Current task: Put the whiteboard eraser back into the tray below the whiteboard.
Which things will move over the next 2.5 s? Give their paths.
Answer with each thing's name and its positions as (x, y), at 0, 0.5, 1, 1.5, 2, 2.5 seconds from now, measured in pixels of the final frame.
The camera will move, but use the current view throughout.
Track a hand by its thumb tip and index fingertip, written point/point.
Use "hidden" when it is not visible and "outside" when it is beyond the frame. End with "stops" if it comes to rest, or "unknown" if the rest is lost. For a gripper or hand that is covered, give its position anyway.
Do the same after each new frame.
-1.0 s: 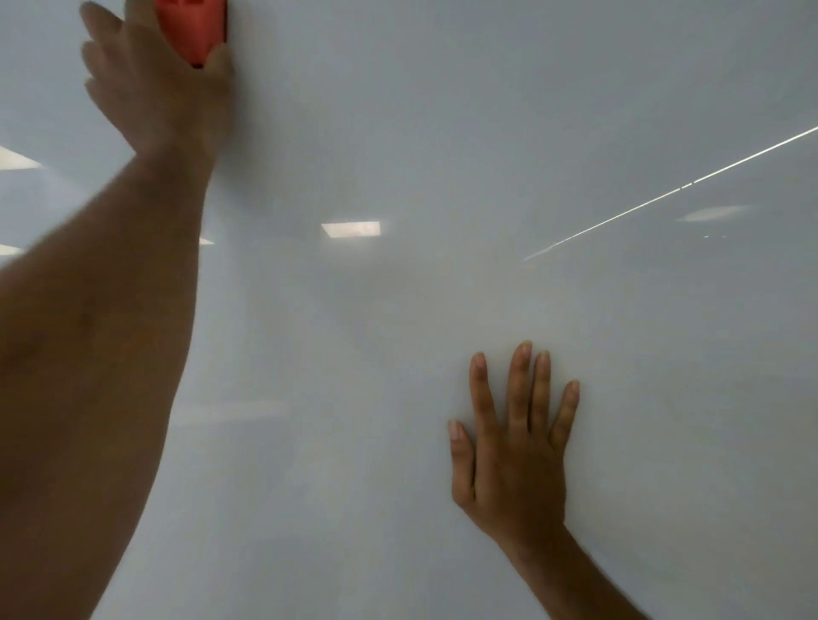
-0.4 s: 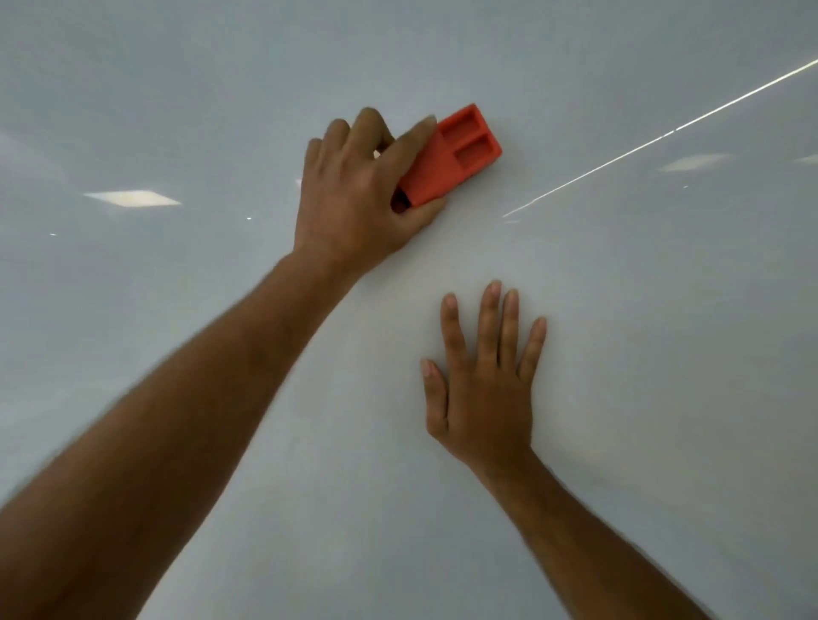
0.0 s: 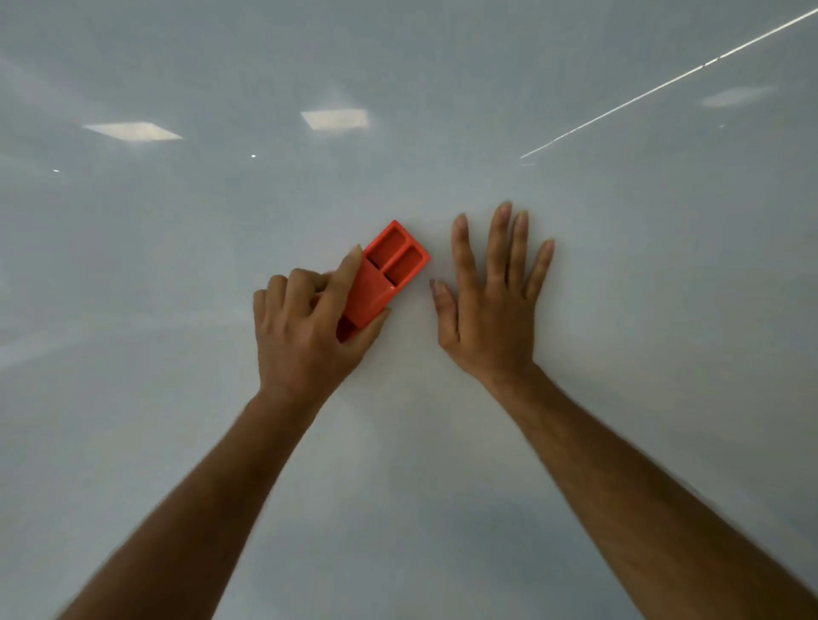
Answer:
red whiteboard eraser: (377, 277) (433, 525) outside outside stops
left hand: (378, 308)/(348, 262) (433, 557)/(419, 494) outside outside outside outside
right hand: (444, 277)/(470, 222) (444, 554)/(435, 451) outside outside outside outside

